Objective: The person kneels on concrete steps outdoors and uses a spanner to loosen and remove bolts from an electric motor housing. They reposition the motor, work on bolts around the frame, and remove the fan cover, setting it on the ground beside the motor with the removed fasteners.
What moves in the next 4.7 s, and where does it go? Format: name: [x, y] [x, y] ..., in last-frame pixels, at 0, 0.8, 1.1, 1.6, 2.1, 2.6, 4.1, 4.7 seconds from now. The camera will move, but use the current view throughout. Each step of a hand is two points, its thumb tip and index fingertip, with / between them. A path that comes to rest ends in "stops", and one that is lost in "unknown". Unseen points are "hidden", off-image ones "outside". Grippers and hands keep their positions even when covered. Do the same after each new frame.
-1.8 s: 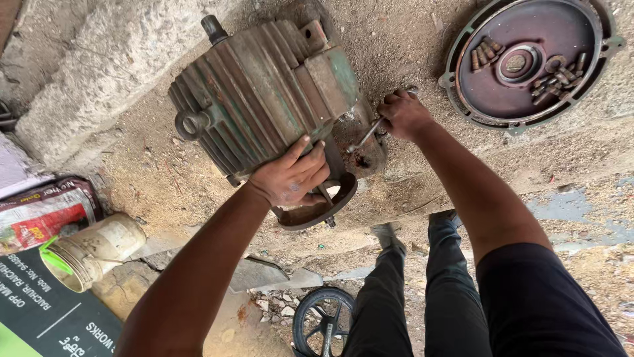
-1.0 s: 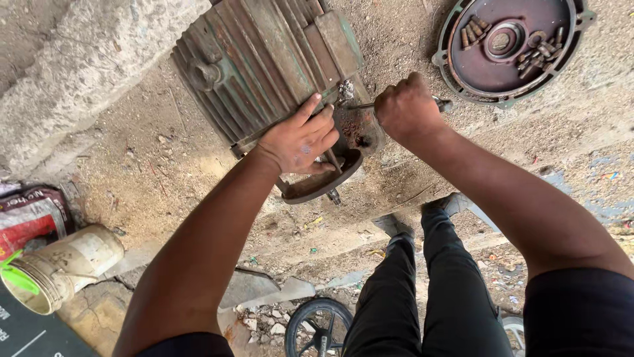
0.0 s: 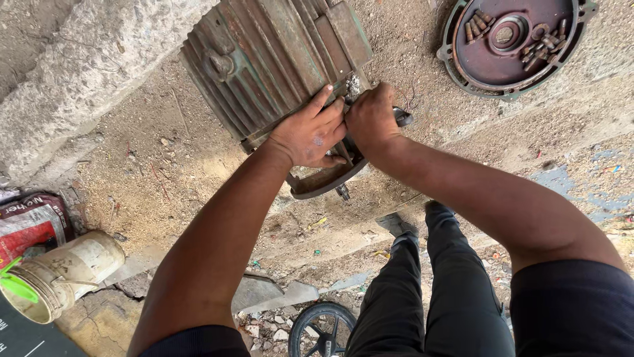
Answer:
metal ring spanner: [378, 110] [399, 82] [381, 86] [391, 115] [394, 110] [384, 110] [385, 88] [407, 119]
left hand: [340, 163]/[336, 117] [341, 163]/[330, 122] [339, 169]/[328, 129] [340, 175]/[330, 133] [344, 171]/[339, 127] [346, 172]/[340, 125] [345, 170]/[335, 128] [345, 170]/[333, 129]
right hand: [368, 118]/[374, 114] [405, 87]/[404, 77] [373, 97]/[367, 80] [395, 126]/[380, 109] [379, 125]/[381, 114] [369, 124]/[374, 116] [389, 98]/[367, 90] [394, 122]/[391, 113]

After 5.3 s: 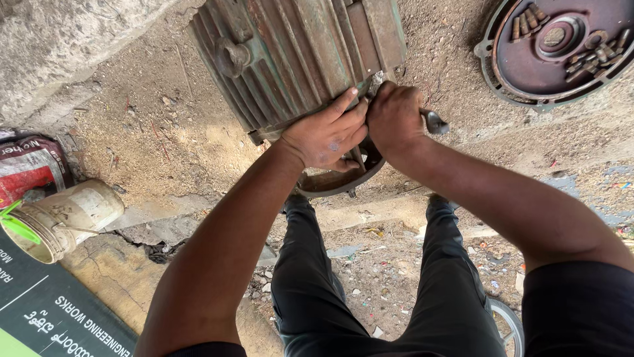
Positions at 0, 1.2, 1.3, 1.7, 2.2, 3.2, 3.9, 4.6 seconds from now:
metal ring spanner: [407, 111] [438, 70] [419, 77] [409, 78] [412, 78] [432, 90] stops
left hand: [355, 169]/[358, 116] [358, 166]/[348, 120] stops
right hand: [388, 117]/[396, 108] [420, 85]/[417, 74] [411, 89]/[407, 73] [410, 85]/[398, 75] [414, 79]/[399, 69] [364, 90]/[364, 87] [365, 77]/[357, 83] [367, 80]/[357, 84]

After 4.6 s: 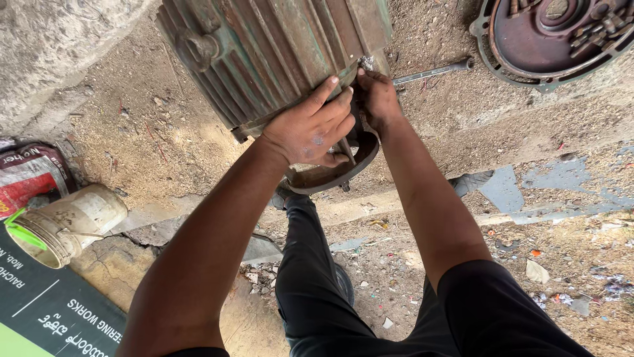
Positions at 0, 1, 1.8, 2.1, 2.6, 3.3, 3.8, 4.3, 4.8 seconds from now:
left hand: [345, 156]/[334, 111] [345, 158]/[337, 112] [346, 158]/[336, 112] [345, 159]/[334, 113] [345, 158]/[334, 112] [346, 159]/[333, 113] [354, 159]/[362, 106] [365, 168]/[377, 157] [376, 143]/[378, 142]
right hand: [357, 67]/[348, 72] [356, 71]/[354, 63] [362, 65]/[349, 67] [358, 71]/[352, 67] [354, 74]/[352, 63] [359, 64]/[352, 61] [379, 76]/[384, 73] [284, 77]/[269, 22] [268, 74]/[257, 13]

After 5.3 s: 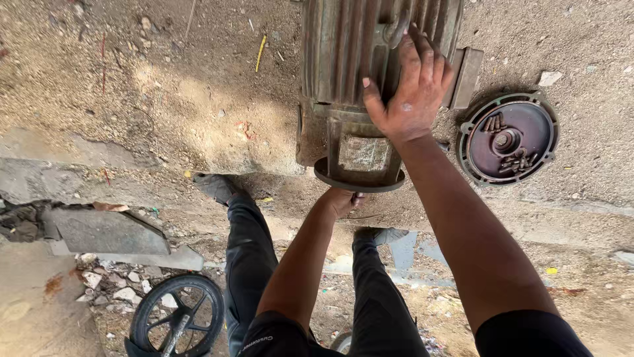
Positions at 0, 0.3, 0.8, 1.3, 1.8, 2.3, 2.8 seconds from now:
left hand: [375, 178]/[372, 186] [375, 179]/[371, 175] [376, 175]/[364, 165] [377, 181]/[380, 190] [375, 180]/[377, 187] [352, 177]/[367, 181] [352, 180]/[349, 179]
right hand: [368, 79]/[407, 36] [372, 78]/[412, 36] [374, 81]/[416, 38] [375, 79]/[414, 36] [375, 78]/[415, 36] [368, 78]/[403, 35] [363, 77]/[395, 32]

